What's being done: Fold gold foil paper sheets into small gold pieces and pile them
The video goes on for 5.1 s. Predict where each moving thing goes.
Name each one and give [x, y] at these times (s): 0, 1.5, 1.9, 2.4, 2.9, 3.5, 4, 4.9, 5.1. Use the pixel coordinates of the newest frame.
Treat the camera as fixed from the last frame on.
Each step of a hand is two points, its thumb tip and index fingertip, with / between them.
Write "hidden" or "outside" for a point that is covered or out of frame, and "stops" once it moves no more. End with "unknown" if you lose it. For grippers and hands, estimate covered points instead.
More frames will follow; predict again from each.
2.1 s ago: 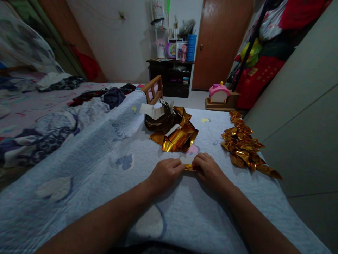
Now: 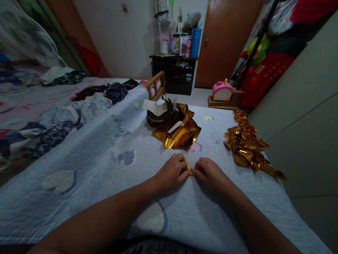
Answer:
small gold foil paper sheet with white backing: [190, 170] [190, 170] [191, 173] [189, 171] [189, 171] [191, 171] [189, 166] [190, 158] [189, 157]
left hand: [189, 171]/[187, 175] [189, 172]/[186, 173] [189, 173]/[188, 172] [189, 174]/[191, 170] [188, 175]/[191, 171] [186, 174]/[192, 172] [186, 174]/[191, 153] [189, 165]/[182, 142] [188, 166]/[183, 143]
right hand: [195, 170]/[195, 174] [193, 169]/[195, 172] [193, 169]/[194, 170] [192, 170]/[192, 170] [193, 170]/[195, 162] [200, 169]/[200, 161] [197, 172]/[196, 167] [192, 170]/[190, 162] [192, 170]/[191, 159]

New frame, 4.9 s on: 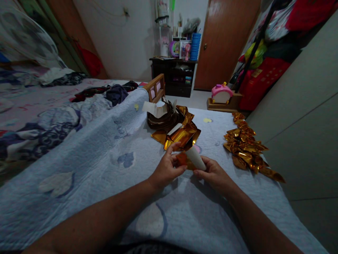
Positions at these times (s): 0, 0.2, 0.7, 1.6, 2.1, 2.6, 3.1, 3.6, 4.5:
small gold foil paper sheet with white backing: [190, 160] [189, 160] [190, 160] [189, 171] [187, 172] stops
left hand: [189, 168]/[182, 144] [188, 168]/[183, 146] [187, 162]/[184, 151] [186, 165]/[188, 161] [189, 166]/[189, 163] [187, 168]/[191, 164] [187, 168]/[190, 168] [187, 167]/[191, 167] [186, 169]/[188, 169]
right hand: [192, 172]/[190, 164] [192, 173]/[191, 161] [190, 177]/[187, 159] [193, 165]/[194, 166] [192, 166]/[192, 166] [193, 166]/[193, 168] [193, 168]/[190, 169] [193, 170]/[189, 172] [191, 169]/[190, 172]

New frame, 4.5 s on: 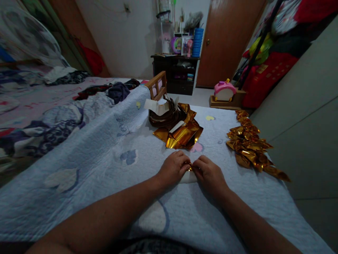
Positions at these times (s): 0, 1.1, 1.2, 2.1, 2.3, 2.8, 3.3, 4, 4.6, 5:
right hand: [193, 166]/[192, 170] [192, 169]/[192, 172] [192, 169]/[192, 172] [195, 170]/[190, 172] [196, 169]/[191, 172] [196, 172]/[193, 174] [196, 172]/[191, 170] [201, 182]/[196, 176] [201, 165]/[199, 170] [195, 168]/[196, 169]

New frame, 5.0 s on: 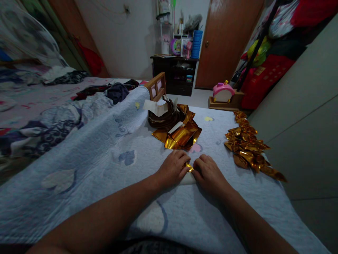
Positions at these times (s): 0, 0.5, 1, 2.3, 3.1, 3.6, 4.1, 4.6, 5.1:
small gold foil paper sheet with white backing: [190, 173] [188, 176] [190, 174] [183, 170] stops
left hand: [189, 168]/[191, 162] [191, 170]/[189, 168] [189, 167]/[189, 165] [183, 171]/[189, 171] [182, 172]/[187, 172] [181, 172]/[181, 174] [183, 175]/[183, 173] stops
right hand: [194, 169]/[194, 170] [194, 169]/[194, 169] [192, 165]/[193, 163] [184, 182]/[183, 181] [186, 173]/[186, 174] stops

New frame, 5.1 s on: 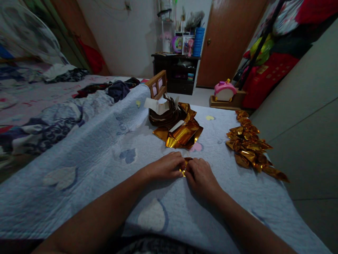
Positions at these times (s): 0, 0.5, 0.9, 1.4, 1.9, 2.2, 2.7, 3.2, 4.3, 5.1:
small gold foil paper sheet with white backing: [185, 167] [185, 167] [187, 168] [188, 166] [189, 167] [189, 166] [190, 167] [194, 160] [192, 165] [190, 167]
left hand: [183, 174]/[183, 172] [184, 175]/[183, 172] [185, 175]/[183, 172] [184, 175]/[183, 172] [183, 175]/[184, 170] [183, 174]/[191, 154] [184, 175]/[191, 168] [192, 165]/[188, 158] [189, 170]/[189, 170] [189, 170]/[191, 168]
right hand: [187, 170]/[186, 172] [186, 172]/[187, 165] [192, 173]/[188, 160] [187, 171]/[191, 163] [192, 173]/[193, 157] [193, 173]/[193, 162] [192, 176]/[193, 162] [192, 166]/[199, 149] [196, 166]/[194, 150] [192, 161]/[188, 163]

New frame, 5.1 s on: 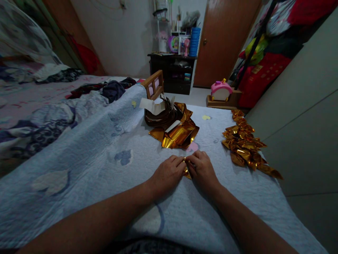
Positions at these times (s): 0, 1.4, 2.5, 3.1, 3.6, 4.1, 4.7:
right hand: [188, 161]/[185, 163] [187, 163]/[185, 167] [196, 166]/[186, 160] [197, 167]/[187, 159] [199, 168]/[189, 162] [204, 167]/[194, 162] [196, 170]/[193, 168]

